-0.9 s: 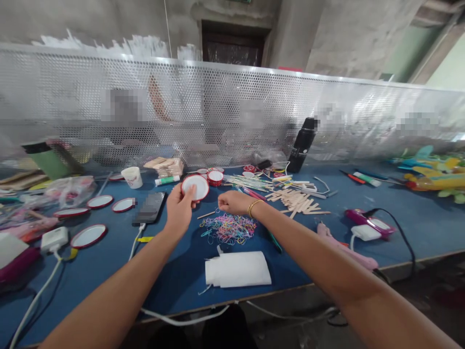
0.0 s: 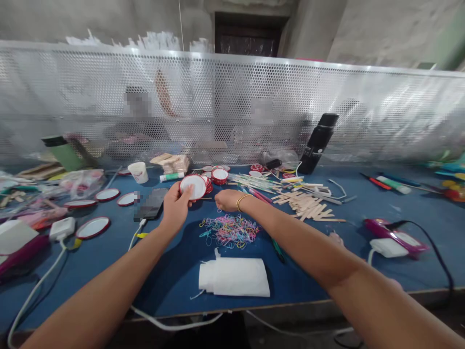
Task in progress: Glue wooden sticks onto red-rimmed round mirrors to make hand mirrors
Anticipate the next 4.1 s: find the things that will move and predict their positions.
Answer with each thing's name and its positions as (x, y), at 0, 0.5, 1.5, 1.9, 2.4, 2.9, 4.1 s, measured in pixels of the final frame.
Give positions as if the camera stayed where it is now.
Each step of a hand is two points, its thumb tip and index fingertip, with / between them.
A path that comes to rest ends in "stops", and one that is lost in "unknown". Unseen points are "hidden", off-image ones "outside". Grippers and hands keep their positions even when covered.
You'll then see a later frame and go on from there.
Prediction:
red-rimmed round mirror: (193, 187) (195, 189) (201, 190) (203, 193) (206, 195) stops
left hand: (194, 185)/(194, 187) (197, 186)/(196, 188) (202, 188)/(202, 189) (204, 192)/(204, 194) (206, 192)/(206, 194) (205, 192)/(205, 197) (206, 193)/(205, 201)
right hand: (222, 209)/(221, 209) (226, 213)/(220, 216) (242, 209)/(242, 208) (239, 208)/(239, 207) (236, 204)/(237, 204) (236, 207)/(235, 207) (224, 219)/(225, 211)

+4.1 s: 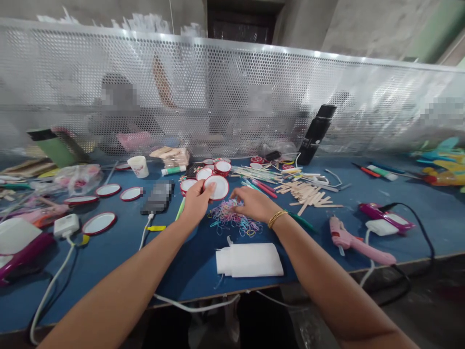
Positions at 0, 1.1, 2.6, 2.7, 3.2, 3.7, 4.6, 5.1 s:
red-rimmed round mirror: (216, 188) (213, 190) (219, 201) stops
left hand: (215, 184)/(213, 191) (211, 184)/(209, 182) (223, 195)/(221, 195) (224, 194)/(222, 194) (225, 196)/(223, 196) (225, 196)/(225, 198) (220, 195)/(225, 196) (227, 197)/(227, 198)
right hand: (232, 209)/(232, 201) (224, 216)/(222, 218) (228, 192)/(227, 194) (228, 192)/(227, 194) (230, 193)/(229, 195) stops

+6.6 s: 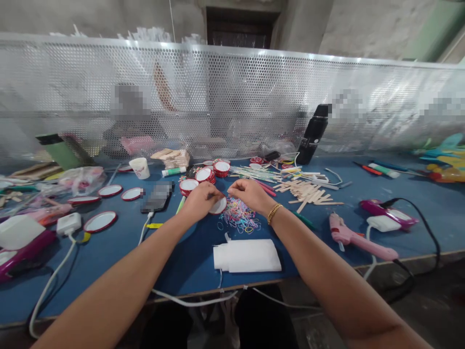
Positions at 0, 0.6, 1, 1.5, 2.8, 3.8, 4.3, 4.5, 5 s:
red-rimmed round mirror: (217, 203) (216, 200) (216, 197) (216, 197) (213, 192) (214, 193) (213, 195) (212, 194) (206, 187)
left hand: (219, 197)/(224, 198) (213, 194)/(223, 197) (216, 193)/(221, 194) (219, 194)/(221, 192) (216, 191)/(217, 187) (218, 189)/(216, 181) (222, 189)/(215, 183) (222, 186)/(213, 184) (203, 175)/(202, 177)
right hand: (230, 191)/(231, 194) (233, 193)/(227, 193) (225, 193)/(221, 191) (221, 196)/(219, 186) (233, 178)/(229, 161) (215, 210)/(217, 183) (214, 212)/(217, 187) (211, 210)/(216, 187) (216, 193)/(215, 196)

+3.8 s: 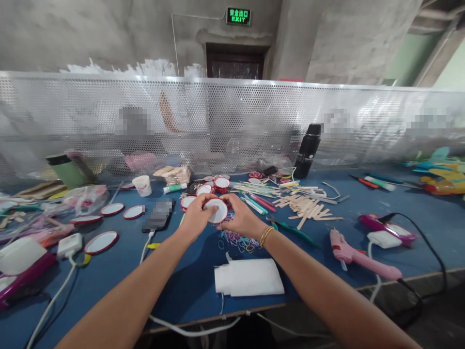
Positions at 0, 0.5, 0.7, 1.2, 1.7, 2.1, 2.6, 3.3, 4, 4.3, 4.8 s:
red-rimmed round mirror: (216, 211) (215, 213) (214, 212) (207, 205) (205, 203) (204, 203) (208, 204) (220, 215) (217, 218) (217, 219) (214, 216)
left hand: (219, 207)/(218, 199) (224, 207)/(216, 201) (223, 204)/(215, 202) (205, 194)/(204, 196) (200, 191)/(200, 193) (201, 190)/(200, 195) (204, 192)/(203, 197) (219, 205)/(220, 205) (222, 209)/(220, 208) (220, 208)/(220, 209) (213, 206)/(218, 207)
right hand: (217, 228)/(218, 201) (216, 231)/(219, 205) (213, 229)/(218, 205) (218, 211)/(217, 214) (212, 217)/(210, 215) (213, 216)/(209, 213) (220, 211)/(214, 210) (226, 206)/(220, 204) (224, 209)/(221, 210) (223, 209)/(221, 211) (227, 205)/(224, 208)

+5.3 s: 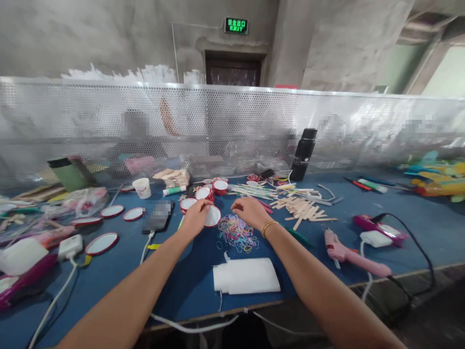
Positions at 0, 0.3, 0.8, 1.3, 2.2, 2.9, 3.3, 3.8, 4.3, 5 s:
small rubber band: hidden (230, 213) (228, 209) (228, 210) (222, 210) (221, 212) (220, 208) (221, 204) hidden hidden
left hand: (208, 206)/(213, 205) (209, 206)/(213, 206) (211, 209)/(214, 206) (211, 212)/(214, 205) (221, 214)/(223, 214) (217, 213)/(218, 217) (213, 210)/(213, 213) (217, 208)/(218, 208) (217, 211)/(214, 202) (219, 214)/(217, 204)
right hand: (235, 210)/(231, 211) (231, 213)/(230, 214) (230, 207)/(230, 210) (231, 212)/(227, 203) (223, 212)/(220, 205) (226, 214)/(222, 212) (232, 207)/(234, 210) (223, 210)/(220, 191) (215, 233)/(217, 197) (214, 236)/(216, 203)

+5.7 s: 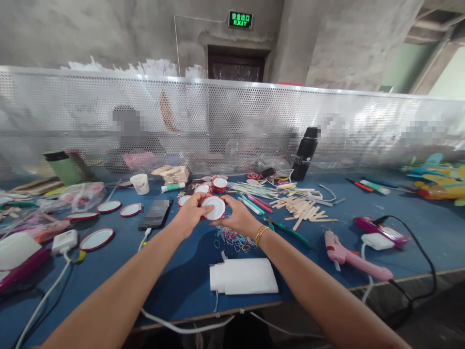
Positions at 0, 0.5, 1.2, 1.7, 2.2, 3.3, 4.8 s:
red-rimmed round mirror: (213, 208) (204, 199) (210, 203) (212, 210) (211, 214) (212, 206) (212, 213)
left hand: (217, 207)/(212, 199) (207, 197)/(201, 190) (213, 202)/(209, 194) (210, 200)/(215, 198) (211, 200)/(212, 204) (212, 206)/(211, 203) (211, 214)/(213, 202)
right hand: (211, 223)/(214, 203) (211, 216)/(211, 216) (222, 200)/(222, 202) (219, 204)/(218, 205) (215, 209)/(216, 209) (240, 205)/(237, 207) (233, 213)/(233, 215)

